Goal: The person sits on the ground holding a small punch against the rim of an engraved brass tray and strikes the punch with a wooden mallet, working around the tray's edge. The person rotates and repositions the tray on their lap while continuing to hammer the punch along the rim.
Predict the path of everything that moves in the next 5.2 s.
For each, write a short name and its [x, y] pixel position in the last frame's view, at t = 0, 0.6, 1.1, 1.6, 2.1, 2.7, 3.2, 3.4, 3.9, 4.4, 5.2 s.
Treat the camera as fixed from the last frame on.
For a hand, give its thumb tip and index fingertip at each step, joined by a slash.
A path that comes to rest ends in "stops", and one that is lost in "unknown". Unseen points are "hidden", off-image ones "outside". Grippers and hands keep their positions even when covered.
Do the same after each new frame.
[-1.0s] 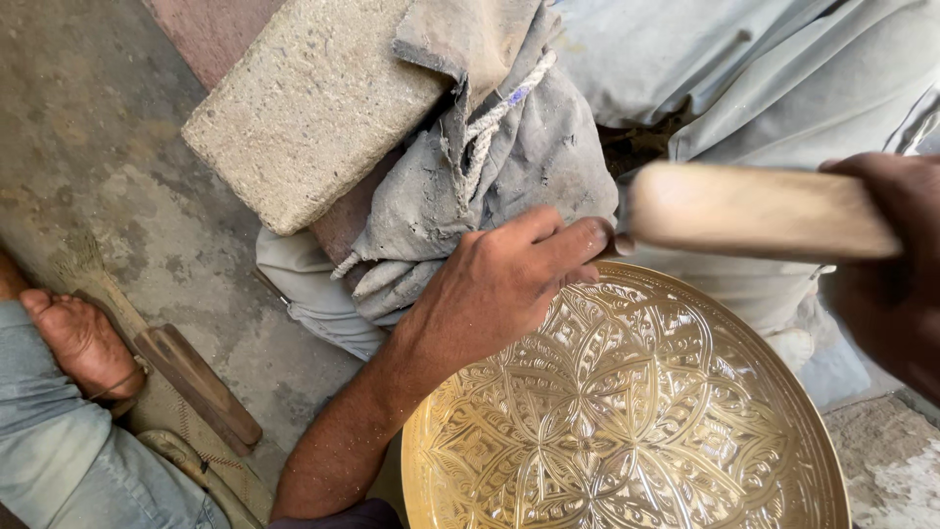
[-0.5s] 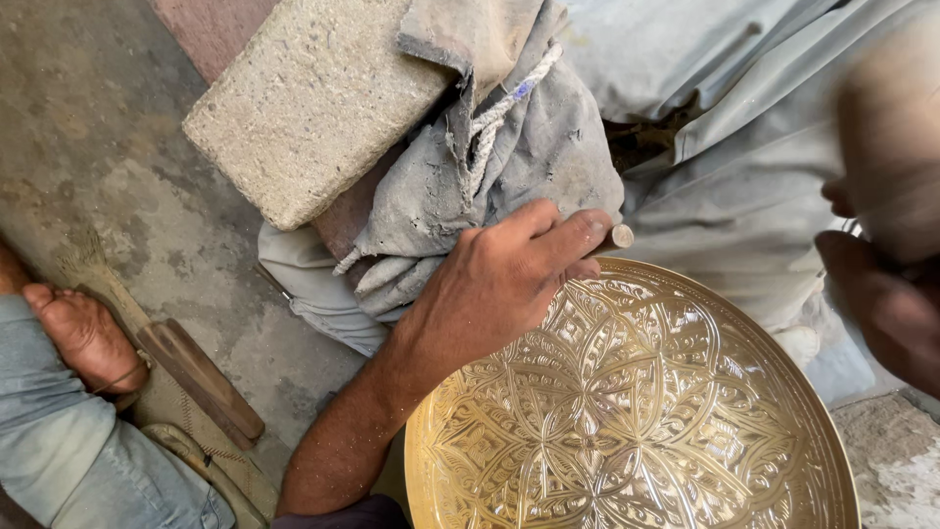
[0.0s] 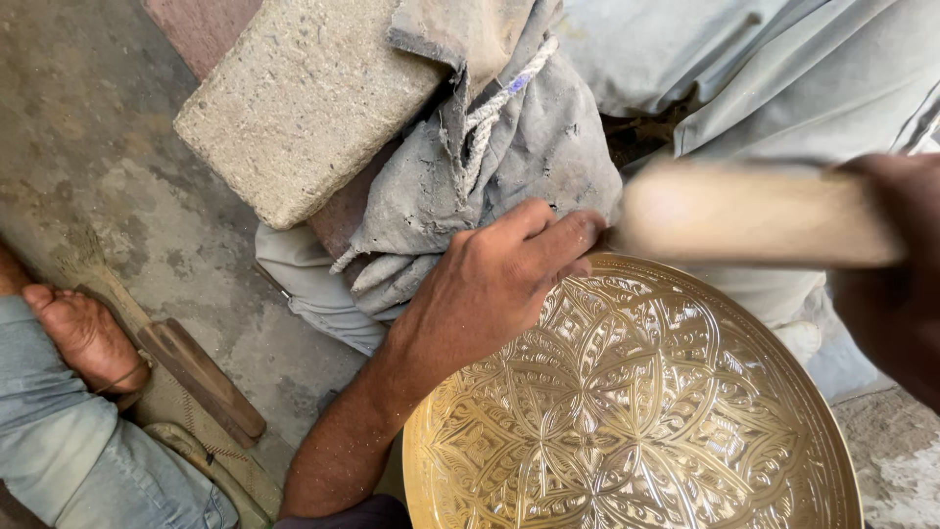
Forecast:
wooden mallet: [764, 215] [742, 216] [864, 184] [770, 193] [740, 214] [746, 196] [715, 202] [715, 193] [862, 212] [815, 269] [888, 206]
small metal punch with wooden handle: [607, 240] [595, 238] [594, 235] [590, 239] [580, 240] [570, 243] [564, 240] [564, 240] [655, 257] [673, 283] [377, 372]
engraved brass tray: [624, 413] [624, 413] [624, 413] [624, 413] [624, 413] [624, 413] [624, 413] [624, 413] [624, 413] [624, 413] [657, 392]
left hand: [583, 267]/[600, 226] [582, 264]/[591, 230] [578, 269]/[582, 233] [575, 272]/[581, 227] [562, 277]/[572, 222] [553, 276]/[559, 228] [550, 274]/[560, 223] [549, 278]/[558, 229] [613, 265]/[654, 237] [627, 262]/[654, 256] [401, 374]/[373, 359]
right hand: [845, 226]/[829, 188] [847, 225]/[824, 177] [847, 231]/[832, 194] [831, 243]/[825, 193] [826, 237]/[804, 189] [822, 238]/[792, 179] [797, 217]/[774, 173] [793, 202]/[772, 160] [791, 234]/[788, 189] [796, 283]/[819, 237] [873, 362]/[886, 298]

